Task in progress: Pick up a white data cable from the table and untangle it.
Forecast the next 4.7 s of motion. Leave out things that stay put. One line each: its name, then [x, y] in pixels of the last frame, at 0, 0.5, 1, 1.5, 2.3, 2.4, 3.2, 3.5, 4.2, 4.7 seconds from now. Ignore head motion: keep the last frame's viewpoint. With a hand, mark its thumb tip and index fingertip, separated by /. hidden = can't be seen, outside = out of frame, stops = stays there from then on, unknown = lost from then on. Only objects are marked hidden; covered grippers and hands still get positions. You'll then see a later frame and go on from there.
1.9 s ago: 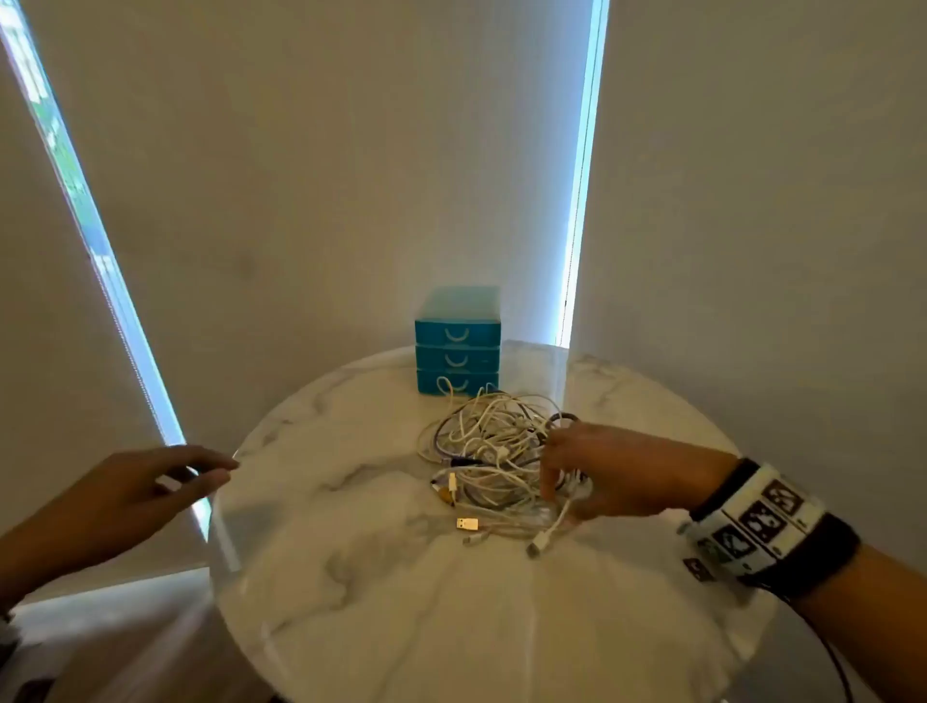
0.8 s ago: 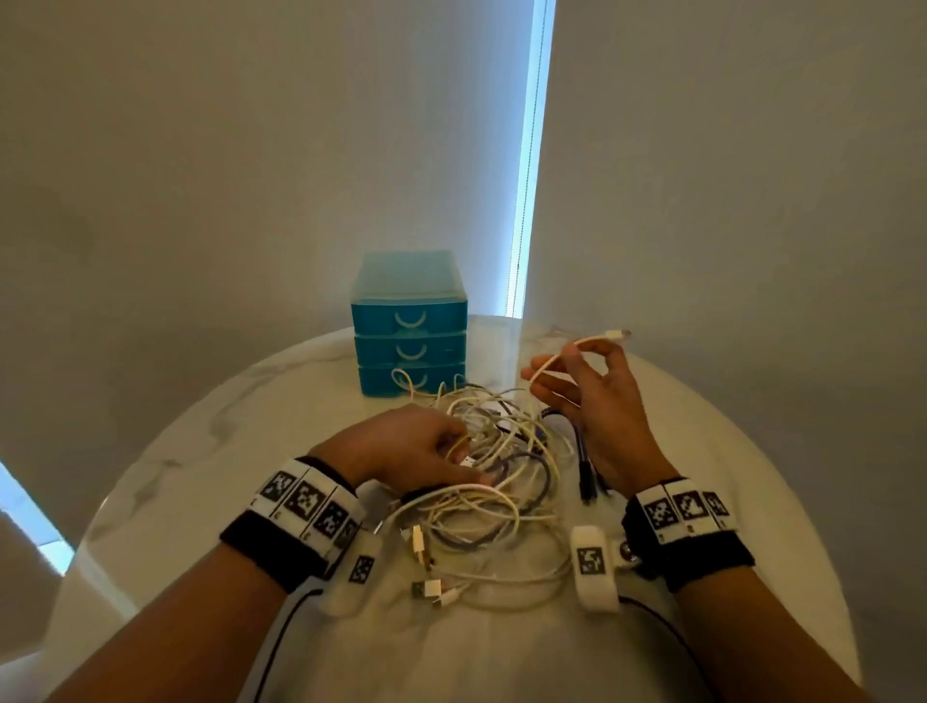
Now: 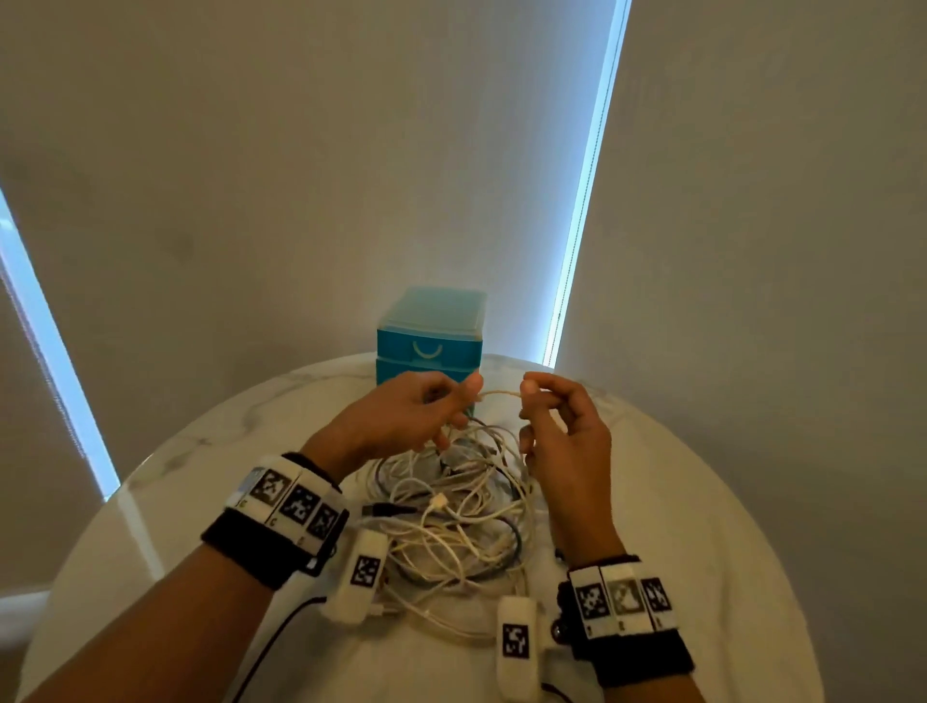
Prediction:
white data cable: [500, 393] [432, 333] [412, 444] [434, 364] [439, 397] [428, 423] [450, 368] [432, 337] [392, 347] [409, 332]
tangle of white cables: [456, 507] [456, 507] [456, 507] [456, 507] [456, 507] [456, 507] [456, 507] [456, 495] [427, 491] [433, 513]
left hand: [482, 371]/[479, 405] [344, 201]/[358, 225] [373, 347]/[390, 369] [383, 321]/[392, 355] [414, 402]/[424, 420] [435, 430]/[441, 447] [384, 352]/[422, 350] [365, 347]/[396, 339] [426, 398]/[426, 410] [453, 421]/[465, 399]
right hand: [534, 386]/[532, 381] [489, 431]/[489, 428] [484, 413]/[489, 423] [463, 443]/[469, 433] [467, 408]/[477, 397] [456, 416]/[469, 402] [481, 450]/[466, 446] [488, 390]/[489, 397] [456, 389]/[453, 379] [461, 426]/[463, 428]

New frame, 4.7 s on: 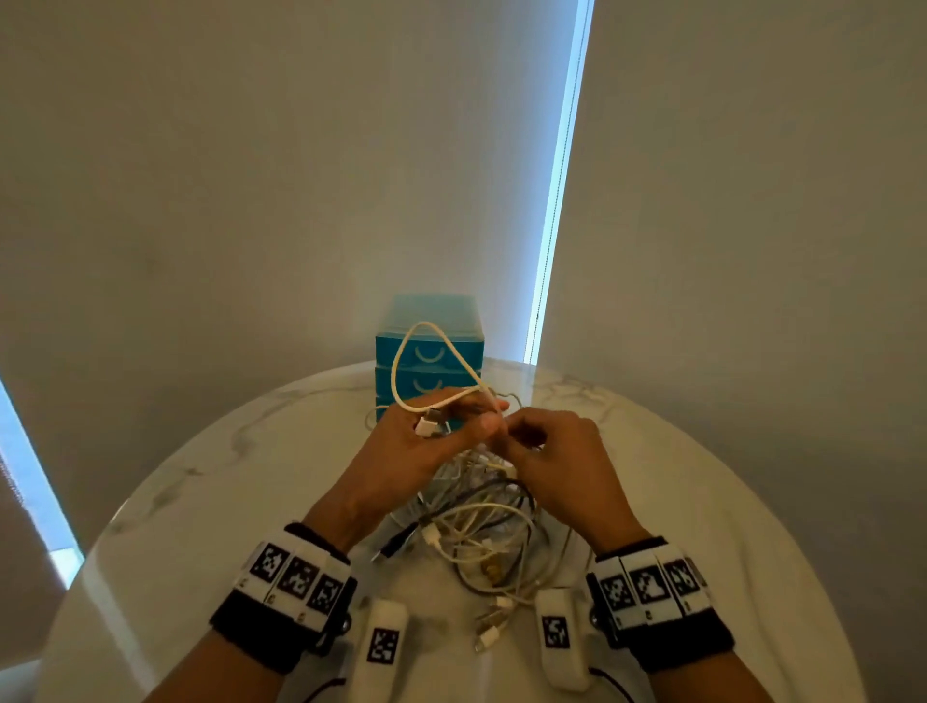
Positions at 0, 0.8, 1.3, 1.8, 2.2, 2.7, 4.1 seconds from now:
white data cable: [432, 333] [570, 480] [557, 479] [423, 441] [387, 418] [512, 608] [413, 503]
tangle of white cables: [478, 515] [508, 502] [491, 514] [489, 511] [480, 503] [492, 498] [468, 541]
left hand: [490, 418]/[498, 396] [483, 452]/[477, 453] [494, 424]/[493, 415] [454, 393]/[455, 391] [428, 366]/[433, 358] [490, 454]/[480, 406] [388, 347]/[404, 355]
right hand: [489, 425]/[490, 427] [558, 363]/[552, 356] [536, 369]/[525, 356] [501, 429]/[509, 398] [493, 441]/[496, 427] [539, 384]/[536, 377] [426, 469]/[435, 451]

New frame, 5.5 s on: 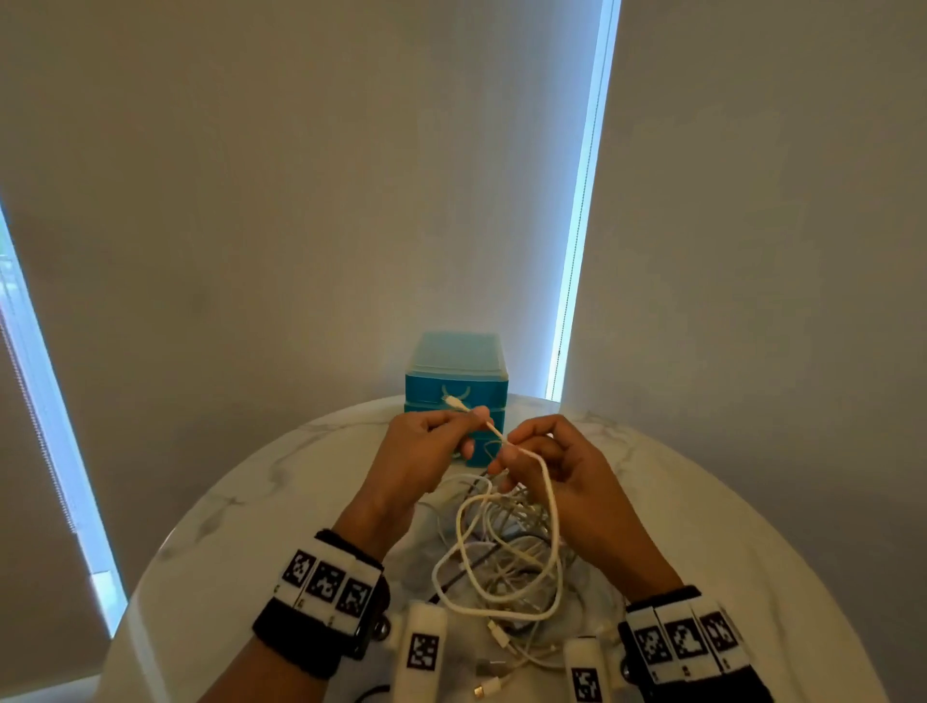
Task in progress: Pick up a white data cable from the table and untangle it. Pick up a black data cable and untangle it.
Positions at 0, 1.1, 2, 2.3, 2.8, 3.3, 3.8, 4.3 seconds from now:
white data cable: [521, 558] [397, 533] [275, 531] [272, 531] [281, 533] [274, 533] [272, 536] [265, 516]
black multi-head data cable: [500, 546] [500, 546] [500, 546] [475, 555] [466, 455] [456, 464] [471, 459] [487, 425]
tangle of white cables: [514, 565] [514, 565] [514, 565] [514, 565] [514, 565] [505, 547] [500, 535] [500, 535]
left hand: [476, 402]/[478, 434] [416, 367]/[465, 379] [423, 403]/[444, 428] [426, 411]/[444, 432] [452, 415]/[461, 434] [350, 388]/[378, 404] [346, 389]/[377, 401] [331, 377]/[357, 398]
right hand: [511, 453]/[516, 440] [462, 473]/[467, 449] [490, 521]/[494, 505] [471, 550]/[476, 542] [477, 474]/[483, 455] [490, 540]/[493, 516] [500, 477]/[497, 480] [533, 440]/[531, 431]

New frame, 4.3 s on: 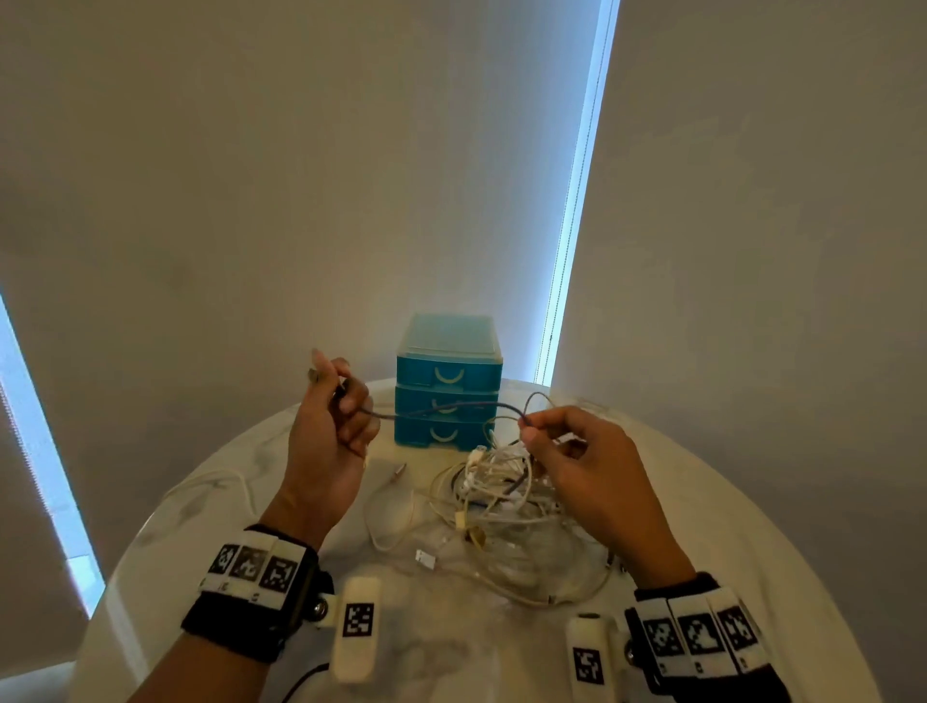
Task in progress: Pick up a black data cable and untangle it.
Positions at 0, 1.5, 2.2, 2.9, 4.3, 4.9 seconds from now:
white data cable: [249, 500] [271, 517] [261, 531] [273, 516] [278, 515] [287, 505]
black multi-head data cable: [485, 407] [487, 349] [497, 371] [463, 269] [534, 406] [543, 365]
tangle of white cables: [507, 507] [491, 516] [505, 510] [490, 505] [518, 505] [514, 499]
left hand: [320, 356]/[348, 378] [461, 397]/[457, 392] [498, 471]/[489, 453] [465, 398]/[467, 394] [498, 442]/[497, 436] [470, 396]/[466, 388]
right hand: [531, 423]/[529, 414] [523, 426]/[498, 476] [554, 408]/[541, 402] [482, 504]/[481, 497] [551, 405]/[529, 418] [504, 455]/[508, 440]

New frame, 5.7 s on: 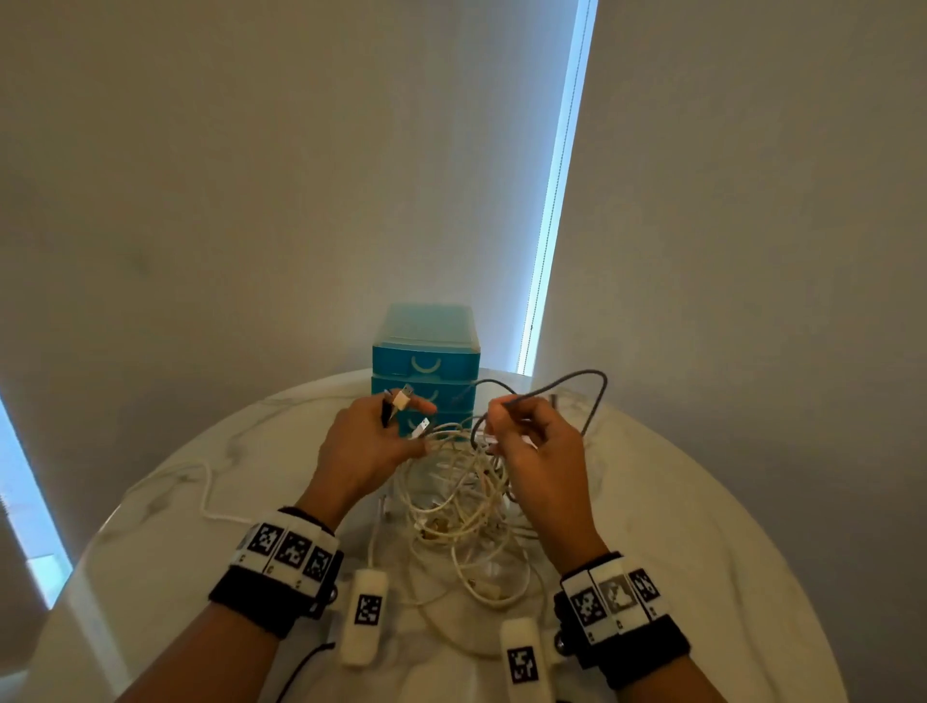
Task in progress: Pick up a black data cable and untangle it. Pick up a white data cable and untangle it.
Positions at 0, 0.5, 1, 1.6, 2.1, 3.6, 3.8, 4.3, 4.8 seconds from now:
white data cable: [217, 516] [239, 509] [238, 507] [231, 510] [229, 507] [211, 492] [329, 459] [299, 474] [296, 444]
black multi-head data cable: [558, 381] [532, 378] [530, 356] [507, 358] [523, 359] [734, 377] [736, 385] [596, 490] [128, 360]
tangle of white cables: [461, 507] [463, 508] [455, 504] [466, 486] [458, 514] [437, 519] stops
left hand: [443, 440]/[437, 411] [480, 448]/[479, 415] [457, 408]/[454, 404] [428, 386]/[428, 389] [414, 372]/[418, 368] [415, 429]/[406, 377] [366, 380]/[367, 336] [253, 266]/[287, 263] [310, 328]/[315, 360]
right hand: [500, 403]/[499, 400] [559, 380]/[537, 373] [494, 402]/[489, 403] [506, 435]/[506, 425] [461, 449]/[478, 432] [636, 363]/[612, 372] [652, 343]/[640, 348] [726, 248]/[697, 214] [427, 231]/[407, 263]

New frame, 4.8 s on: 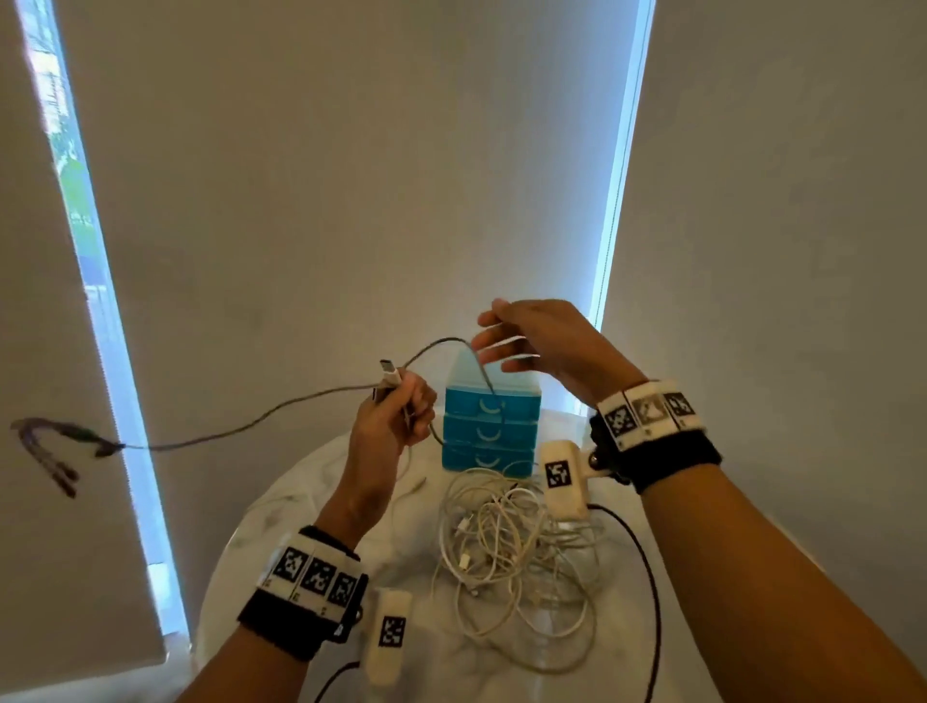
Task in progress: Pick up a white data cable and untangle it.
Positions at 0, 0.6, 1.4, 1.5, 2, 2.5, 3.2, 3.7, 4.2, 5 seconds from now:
white data cable: [401, 471] [305, 545] [317, 539] [314, 536] [297, 543] [287, 545] [291, 546] stops
black multi-head data cable: [290, 403] [317, 506] [329, 526] [326, 522] [284, 524] [279, 525] [284, 531] [286, 537] [281, 539] [306, 521]
tangle of white cables: [507, 544] [507, 544] [507, 544] [507, 544] [527, 530] [502, 559] [505, 533] [528, 515] [528, 515] [548, 520]
off-white data cable: [550, 670] [550, 670] [550, 670] [550, 670] [550, 670] [550, 670] hidden hidden [489, 616] [582, 443]
left hand: [411, 378]/[418, 404] [507, 441]/[504, 445] [516, 445]/[517, 478] [508, 443]/[504, 475] [436, 401]/[448, 432] [397, 392]/[424, 424] [465, 436]/[449, 458] [487, 477]/[491, 506] [458, 430]/[475, 455] [470, 415]/[482, 435]
right hand: [504, 300]/[486, 324] [498, 438]/[499, 421] [532, 441]/[524, 432] [527, 438]/[519, 428] [574, 493]/[566, 482] [437, 528]/[428, 515] [482, 569]/[468, 526] [475, 626]/[468, 585] [467, 632]/[460, 603] [601, 449]/[601, 446]

